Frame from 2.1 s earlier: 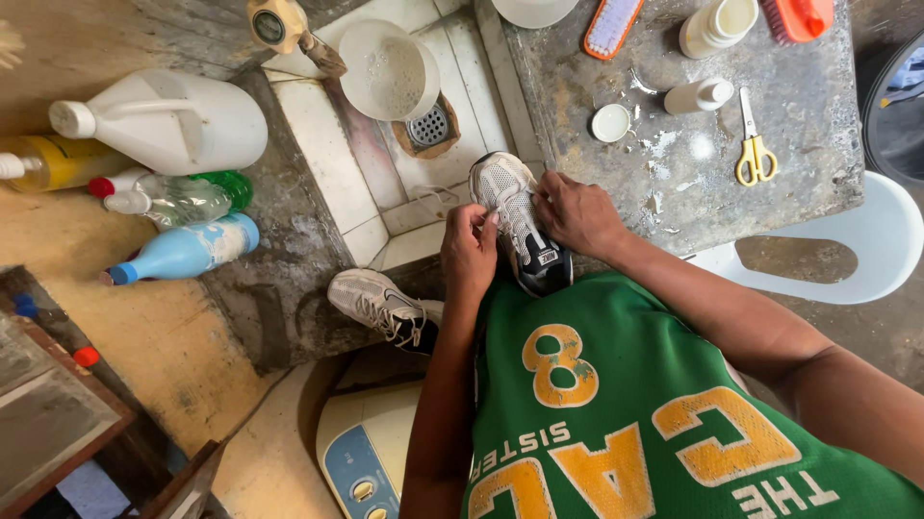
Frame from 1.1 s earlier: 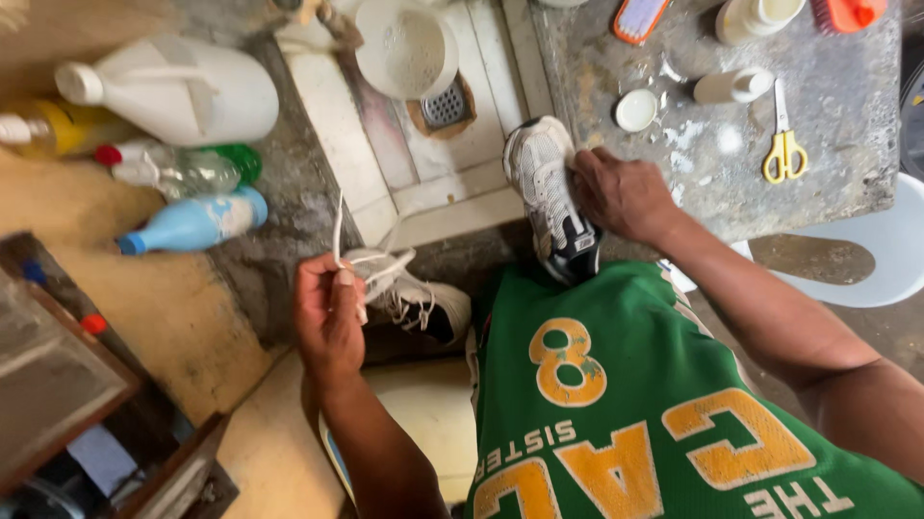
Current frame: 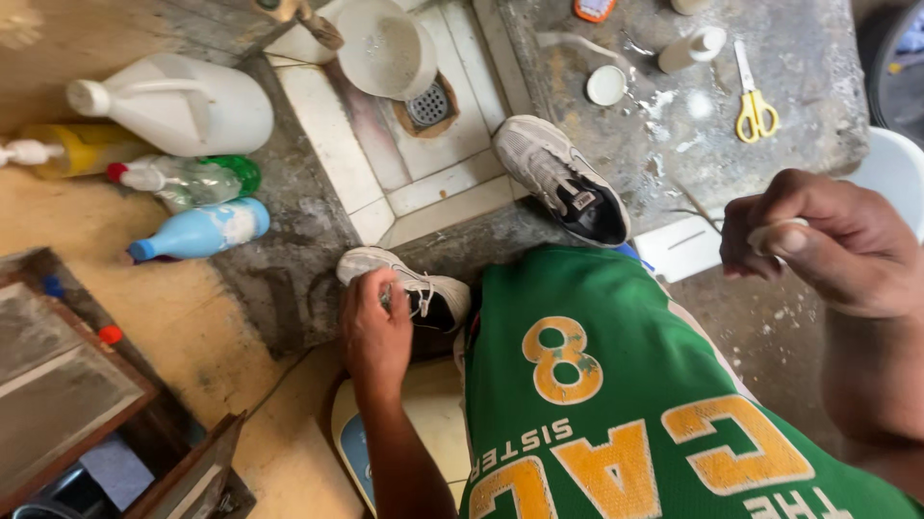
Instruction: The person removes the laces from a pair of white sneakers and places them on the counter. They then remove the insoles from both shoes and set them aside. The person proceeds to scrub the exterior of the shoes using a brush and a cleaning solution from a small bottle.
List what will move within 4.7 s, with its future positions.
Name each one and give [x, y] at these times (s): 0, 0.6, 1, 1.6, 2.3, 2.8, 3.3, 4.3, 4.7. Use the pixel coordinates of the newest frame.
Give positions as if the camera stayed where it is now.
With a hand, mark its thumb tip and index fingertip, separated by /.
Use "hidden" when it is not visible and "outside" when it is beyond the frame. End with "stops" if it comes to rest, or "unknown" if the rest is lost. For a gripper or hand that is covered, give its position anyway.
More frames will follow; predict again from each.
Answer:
white sneaker with black lining: [409, 290] [404, 296] [356, 281] [376, 311] [465, 228] [475, 236] [477, 242] [468, 242] [439, 254]
white shoelace: [765, 235] [716, 254] [369, 317] [294, 265] stops
white shoelace: [419, 296] [419, 296] [397, 306] [367, 320] [431, 221] [471, 230] [463, 253] [464, 265] [442, 265]
left hand: [400, 284]/[389, 275] [431, 304]/[417, 301] [414, 314]/[415, 308] [382, 308]/[392, 299] [455, 245]/[419, 216] [487, 247]/[477, 249] [414, 272]/[430, 273] [453, 273]/[435, 226] [417, 275]/[391, 234]
right hand: [778, 228]/[762, 249] [709, 277]/[714, 283] [276, 397]/[292, 397] [385, 298]/[357, 260] [517, 239]/[481, 204] [524, 239]/[506, 194] [524, 241]/[502, 197] [504, 267]/[517, 261] [514, 251]/[500, 263]

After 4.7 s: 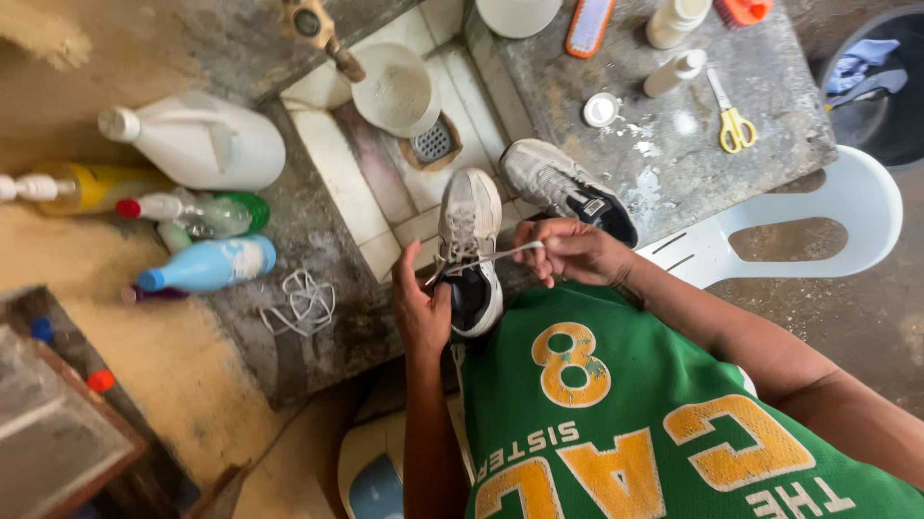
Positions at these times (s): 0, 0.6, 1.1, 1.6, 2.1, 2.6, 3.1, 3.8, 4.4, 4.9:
white sneaker with black lining: [469, 251] [432, 222] [454, 194] [457, 204] [475, 212] [466, 210] [470, 197] [466, 188] [486, 207] [488, 211]
white shoelace: [479, 255] [399, 198] [451, 184] [456, 203] [453, 208] [442, 219] [467, 183] [461, 164] [472, 186] [478, 191]
left hand: [438, 279]/[414, 236] [427, 254]/[403, 210] [450, 241]/[444, 199] [410, 223]/[414, 226] [400, 237]/[406, 242] [333, 257]/[354, 278] [488, 206]/[476, 198] [450, 208]/[439, 190] [483, 209]/[470, 215] [498, 208]/[483, 213]
right hand: [542, 247]/[526, 261] [500, 231]/[498, 184] [507, 217]/[493, 182] [513, 212]/[496, 186] [523, 211]/[506, 188] [518, 215]/[503, 188] [502, 203]/[511, 197] [504, 212]/[508, 198] [520, 241]/[505, 224] [523, 247]/[503, 242]

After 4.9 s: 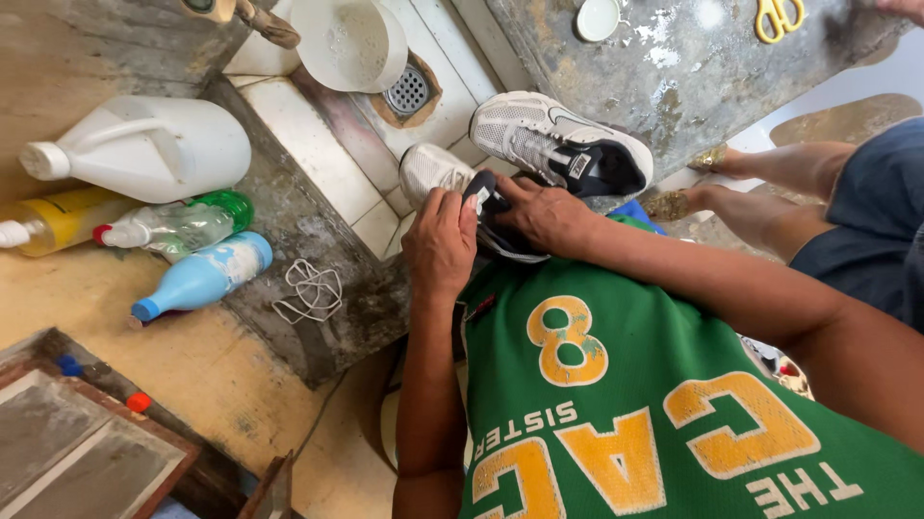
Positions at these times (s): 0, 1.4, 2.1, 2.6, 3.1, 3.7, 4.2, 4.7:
white sneaker with black lining: [469, 199] [471, 208] [471, 221] [456, 216] [464, 219] [472, 220] [474, 225] [458, 230]
left hand: [474, 200]/[460, 207] [469, 204]/[456, 212] [455, 216]/[446, 222] [447, 210]/[439, 217] [449, 206]/[442, 209] [451, 211]/[444, 219] [450, 218]/[443, 221] [441, 230]/[430, 227]
right hand: [519, 225]/[497, 223] [515, 227]/[496, 222] [516, 234]/[498, 230] [518, 240]/[495, 226] [535, 247]/[515, 238] outside unknown

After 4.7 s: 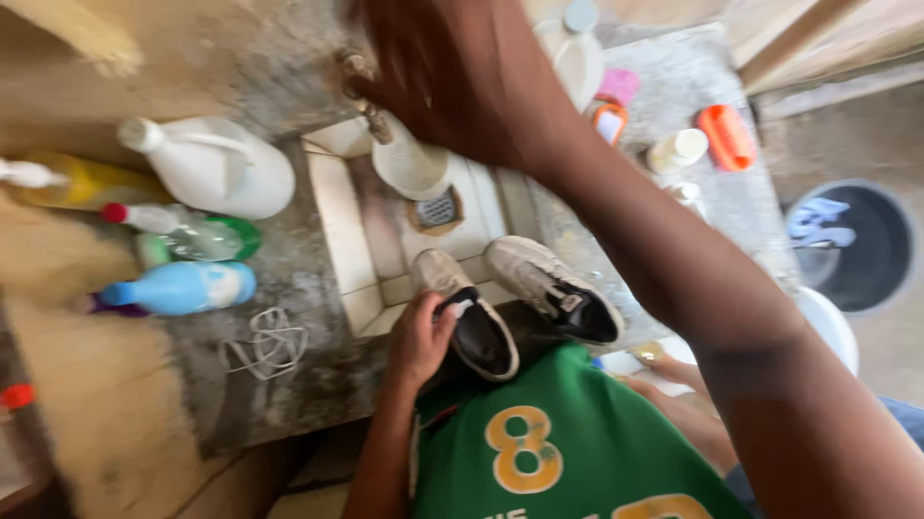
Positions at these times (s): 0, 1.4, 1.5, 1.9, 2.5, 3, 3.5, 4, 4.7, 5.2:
white sneaker with black lining: [465, 313] [475, 283] [473, 283] [484, 304] [465, 296] [470, 278] [500, 260] [490, 268] [510, 254] [498, 283]
white shoelace: hidden [493, 298] [488, 297] [484, 300] [444, 320] [414, 324] [453, 301] [472, 304] [503, 277] [510, 298]
left hand: [451, 308]/[440, 303] [492, 325]/[481, 315] [490, 324]/[480, 317] [475, 320]/[480, 324] [429, 343]/[421, 325] [364, 319]/[373, 310] [403, 346]/[388, 333] [465, 313]/[461, 310] [481, 292]/[474, 274] [503, 322]/[484, 317]
right hand: [409, 156]/[414, 116] [524, 321]/[514, 284] [521, 321]/[513, 283] [554, 313]/[498, 274] [506, 313]/[474, 273] [512, 291]/[496, 238] [539, 287]/[525, 227] [526, 287]/[514, 240] [565, 268]/[521, 242] [552, 283]/[504, 273]

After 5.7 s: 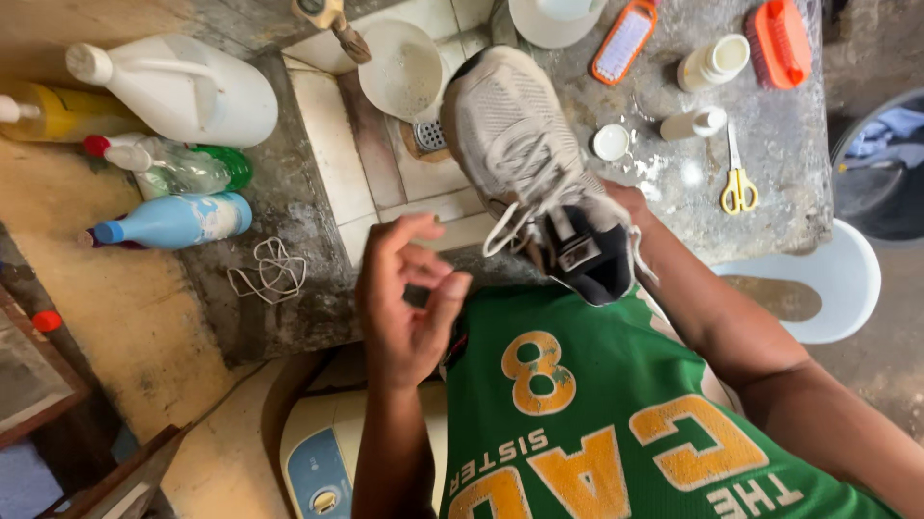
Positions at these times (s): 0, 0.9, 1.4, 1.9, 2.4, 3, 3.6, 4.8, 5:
white sneaker with black lining: [537, 173] [481, 227] [494, 232] [468, 245] [470, 215] [469, 187] [482, 207] [467, 225] [468, 228]
white shoelace: [528, 187] [400, 280] [455, 240] [437, 272] [415, 266] [456, 269] [464, 237] [464, 249] [467, 254]
left hand: [461, 270]/[433, 236] [327, 297]/[302, 288] [415, 285]/[399, 257] [439, 274]/[437, 282] [377, 294]/[377, 315] [409, 299]/[421, 279] [447, 258]/[431, 233] [445, 270]/[429, 239] [444, 274]/[438, 245]
right hand: [579, 186]/[522, 181] [542, 232]/[499, 209] [545, 235]/[512, 200] [513, 247]/[488, 209] [505, 230]/[495, 183] [506, 203]/[487, 175] [531, 217]/[495, 188] [514, 229]/[484, 206] [511, 230]/[483, 208]

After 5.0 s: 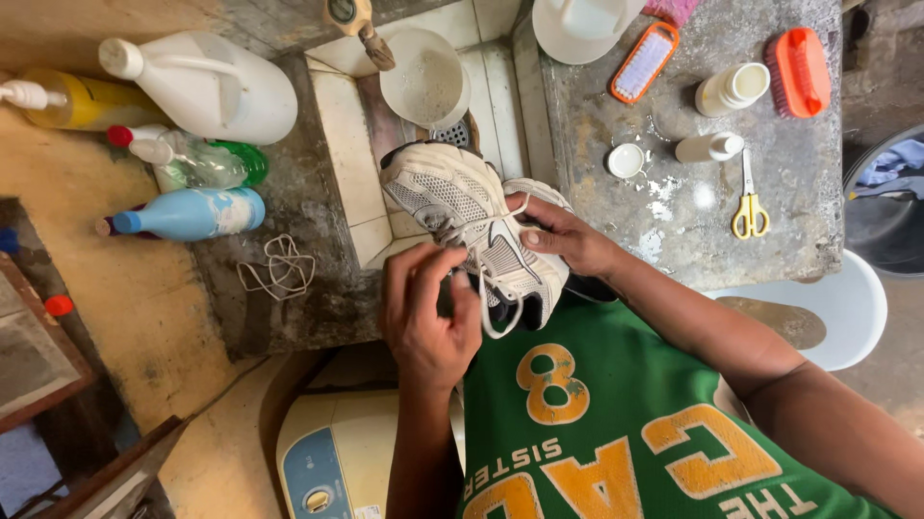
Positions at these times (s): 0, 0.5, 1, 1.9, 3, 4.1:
white sneaker with black lining: [476, 231] [473, 230] [469, 193] [480, 225] [496, 211] [504, 252]
white shoelace: [476, 257] [464, 255] [596, 303] [487, 258] [477, 329] [500, 287]
left hand: [452, 275]/[448, 246] [460, 264]/[454, 253] [518, 345]/[520, 334] [447, 267]/[429, 257] [457, 389]/[470, 387] [475, 291]/[470, 273]
right hand: [520, 235]/[493, 211] [516, 235]/[486, 220] [513, 211]/[491, 187] [517, 240]/[504, 192] [534, 242]/[523, 196] [552, 264]/[517, 240]

